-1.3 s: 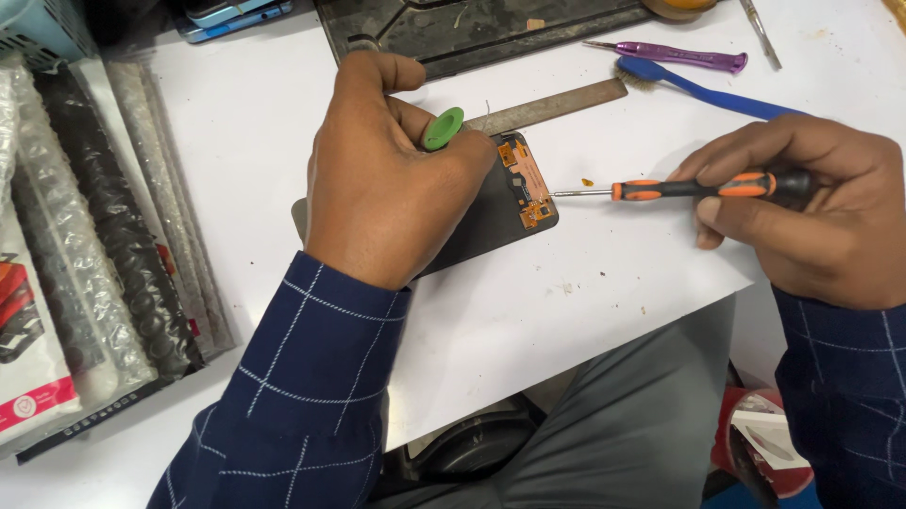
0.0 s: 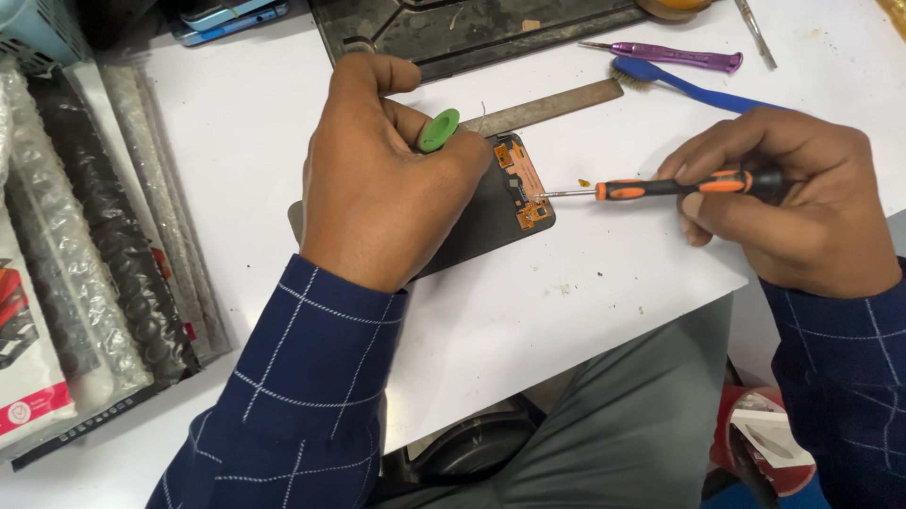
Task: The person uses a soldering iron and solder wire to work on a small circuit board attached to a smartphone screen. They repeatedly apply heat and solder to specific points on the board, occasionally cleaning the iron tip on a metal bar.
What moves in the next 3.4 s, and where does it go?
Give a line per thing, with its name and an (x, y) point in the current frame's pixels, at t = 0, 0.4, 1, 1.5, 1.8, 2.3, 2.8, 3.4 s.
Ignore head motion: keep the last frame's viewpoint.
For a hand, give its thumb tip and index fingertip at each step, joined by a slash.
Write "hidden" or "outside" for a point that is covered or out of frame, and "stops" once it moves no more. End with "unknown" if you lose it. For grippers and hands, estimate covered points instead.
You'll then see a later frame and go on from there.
orange and black screwdriver: (668, 188) (661, 194) (681, 185) (664, 192) (677, 190) (662, 197) (778, 126) (755, 116)
left hand: (463, 148)/(404, 77) (464, 146)/(403, 78) (464, 148)/(404, 76) (464, 148)/(405, 77) (464, 150)/(405, 77) (462, 146)/(402, 76) (454, 143)/(401, 74) (461, 160)/(429, 115)
right hand: (707, 198)/(695, 180) (700, 212)/(690, 193) (724, 202)/(708, 180) (704, 207)/(690, 185) (715, 206)/(703, 187) (707, 210)/(693, 189) (802, 155)/(816, 129) (780, 137)/(794, 118)

